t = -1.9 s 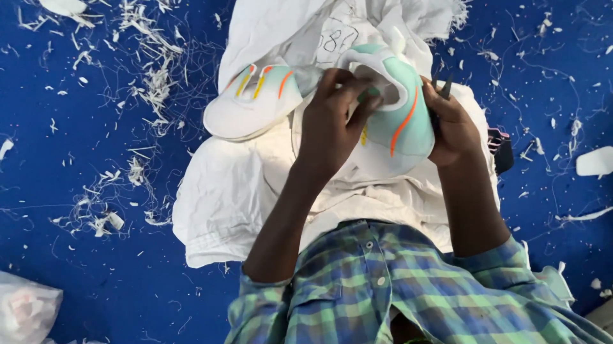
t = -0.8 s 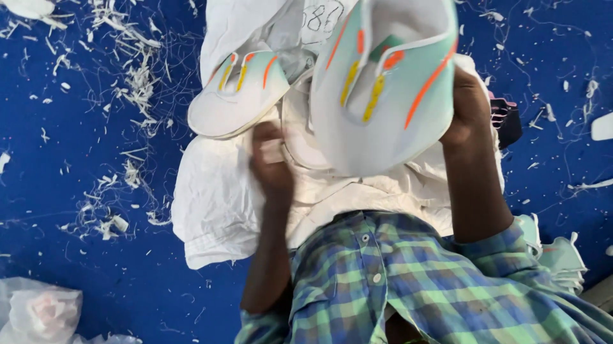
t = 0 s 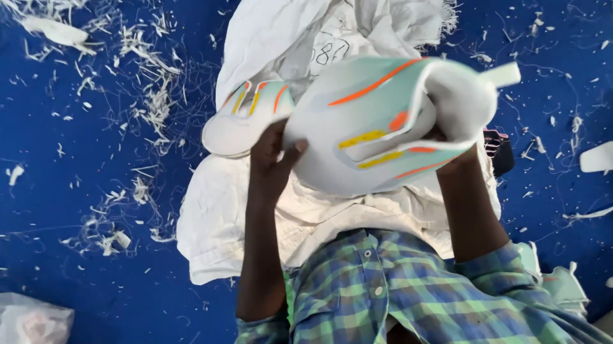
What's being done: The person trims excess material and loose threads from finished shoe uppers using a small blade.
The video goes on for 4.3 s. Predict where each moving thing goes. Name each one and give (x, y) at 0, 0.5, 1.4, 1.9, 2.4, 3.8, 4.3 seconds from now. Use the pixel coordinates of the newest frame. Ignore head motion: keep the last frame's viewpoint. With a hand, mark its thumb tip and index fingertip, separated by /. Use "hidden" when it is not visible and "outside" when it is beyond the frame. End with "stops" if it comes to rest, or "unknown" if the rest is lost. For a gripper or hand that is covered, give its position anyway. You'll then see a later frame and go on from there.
white and mint shoe upper: (388, 124) (355, 88) (352, 153) (344, 107) (316, 124) (312, 123) (309, 124)
small black thread snips: hidden (405, 140) (449, 104) (417, 119) hidden hidden hidden
left hand: (302, 141)/(292, 115) (345, 154)/(325, 114) (264, 155)/(271, 120) (281, 144)/(296, 126) (266, 149)/(307, 118) (269, 158)/(293, 109) (269, 159)/(293, 110)
right hand: (441, 95)/(425, 71) (380, 147)/(384, 121) (415, 93)/(420, 92) (397, 110)/(401, 99) (367, 130)/(375, 116) (357, 171)/(356, 169) (356, 172)/(356, 167)

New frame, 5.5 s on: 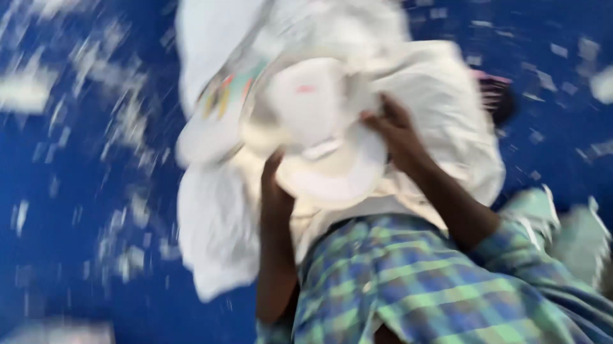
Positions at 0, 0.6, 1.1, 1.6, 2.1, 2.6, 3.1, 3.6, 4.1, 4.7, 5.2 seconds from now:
white and mint shoe upper: hidden (323, 122) (317, 124) (341, 87) (329, 138) (397, 109) (272, 185) (270, 216) (260, 207) (251, 211) (257, 214)
small black thread snips: hidden (591, 101) (527, 119) (467, 136) (411, 152) (379, 162) (348, 172) (319, 181) (299, 179) (278, 183) (263, 193)
left hand: (274, 155)/(283, 145) (266, 162)/(248, 140) (272, 174)/(252, 157) (241, 168)/(216, 129) (272, 142)/(280, 144) (256, 151)/(236, 128) (239, 188)/(227, 177) (255, 175)/(245, 186) (268, 177)/(257, 182) (241, 184)/(238, 184) (247, 205)/(244, 203)
right hand: (365, 119)/(370, 98) (577, 68)/(568, 61) (352, 137)/(336, 130) (402, 69)/(403, 66) (390, 110)/(381, 115) (404, 98)/(397, 102) (323, 167)/(333, 169) (310, 191)/(318, 178) (299, 188)/(286, 171) (278, 189)/(273, 180) (266, 202)/(259, 189)

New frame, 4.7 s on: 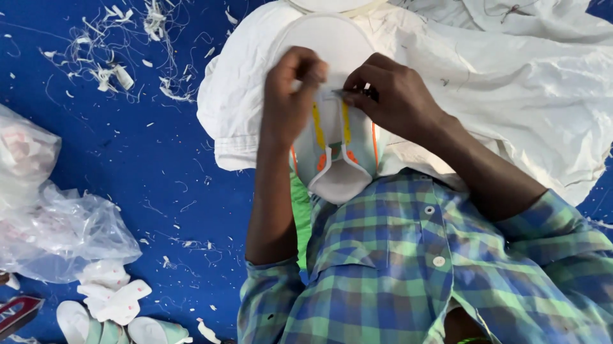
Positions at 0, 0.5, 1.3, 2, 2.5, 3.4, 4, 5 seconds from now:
white and mint shoe upper: (328, 110) (324, 113) (394, 33) (515, 36) (532, 8) outside outside (429, 56)
small black thread snips: (356, 95) (332, 95) (492, 19) (593, 86) outside outside outside (485, 72)
left hand: (321, 68)/(316, 66) (301, 98)/(301, 94) (306, 88)/(255, 42) (468, 7)/outside (480, 57)/(506, 14) (423, 10)/outside (424, 32)/outside (380, 95)/(350, 56)
right hand: (351, 101)/(352, 88) (327, 108)/(329, 89) (465, 30)/(459, 31) (561, 88)/(567, 52) (579, 96)/(611, 58) (612, 78)/outside outside (466, 74)/(501, 37)

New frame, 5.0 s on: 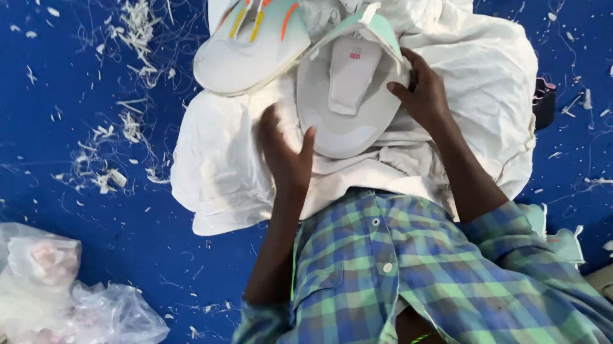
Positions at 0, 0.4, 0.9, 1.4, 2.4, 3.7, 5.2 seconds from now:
white and mint shoe upper: (352, 84) (340, 88) (340, 89) (341, 90) (338, 86) (336, 91) (333, 16)
small black thread snips: (391, 85) (367, 92) (337, 109) (386, 111) (383, 109) hidden (400, 62)
left hand: (316, 131)/(277, 110) (329, 115)/(325, 113) (326, 102)/(327, 104) (351, 106)/(354, 96) (352, 108)/(352, 107) (330, 123)/(329, 122) (298, 82)/(276, 47)
right hand: (388, 87)/(403, 50) (362, 98)/(363, 73) (340, 112)/(338, 106) (376, 85)/(376, 77) (375, 87)/(374, 78) (371, 81)/(382, 60) (358, 62)/(372, 32)

